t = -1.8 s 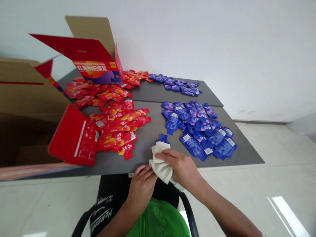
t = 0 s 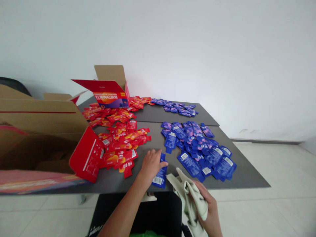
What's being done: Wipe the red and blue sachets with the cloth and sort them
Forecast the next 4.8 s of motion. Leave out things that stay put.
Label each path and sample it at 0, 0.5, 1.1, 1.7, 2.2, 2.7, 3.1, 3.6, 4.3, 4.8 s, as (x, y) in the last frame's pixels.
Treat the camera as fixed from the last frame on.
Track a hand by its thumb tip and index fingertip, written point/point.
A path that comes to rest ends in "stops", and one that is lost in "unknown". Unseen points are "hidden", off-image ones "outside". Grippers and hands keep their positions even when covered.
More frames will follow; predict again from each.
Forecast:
white cloth: (190, 199) (189, 198) (180, 176) (165, 158) (163, 154) (161, 157) (160, 179) (163, 174) (178, 179) (186, 191)
blue sachet: (160, 172) (161, 154) (159, 166) (158, 168) (158, 167) (158, 169) (160, 158) (156, 163) (159, 162) (164, 161)
left hand: (165, 162)/(162, 152) (161, 162)/(168, 163) (159, 198)/(163, 191) (155, 192)/(164, 188) (155, 191)/(163, 188) (154, 191)/(163, 188) (155, 191)/(162, 190) (156, 190)/(163, 189) (161, 180)/(162, 168) (160, 171)/(158, 155)
right hand: (191, 194)/(188, 183) (191, 192)/(189, 183) (180, 175)/(176, 164) (167, 158)/(159, 149) (166, 155)/(160, 147) (165, 157)/(157, 150) (166, 180)/(154, 170) (166, 172)/(157, 162) (178, 174)/(176, 163) (189, 188)/(186, 179)

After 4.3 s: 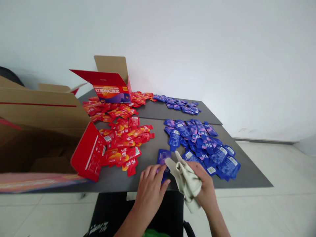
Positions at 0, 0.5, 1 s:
white cloth: (185, 179) (192, 191) (193, 193)
blue sachet: (164, 161) (168, 160) (167, 150)
left hand: (166, 179)/(167, 167) (164, 170)/(162, 153) (169, 150)/(165, 157)
right hand: (185, 174)/(183, 162) (195, 188)/(192, 179) (196, 191)/(192, 182)

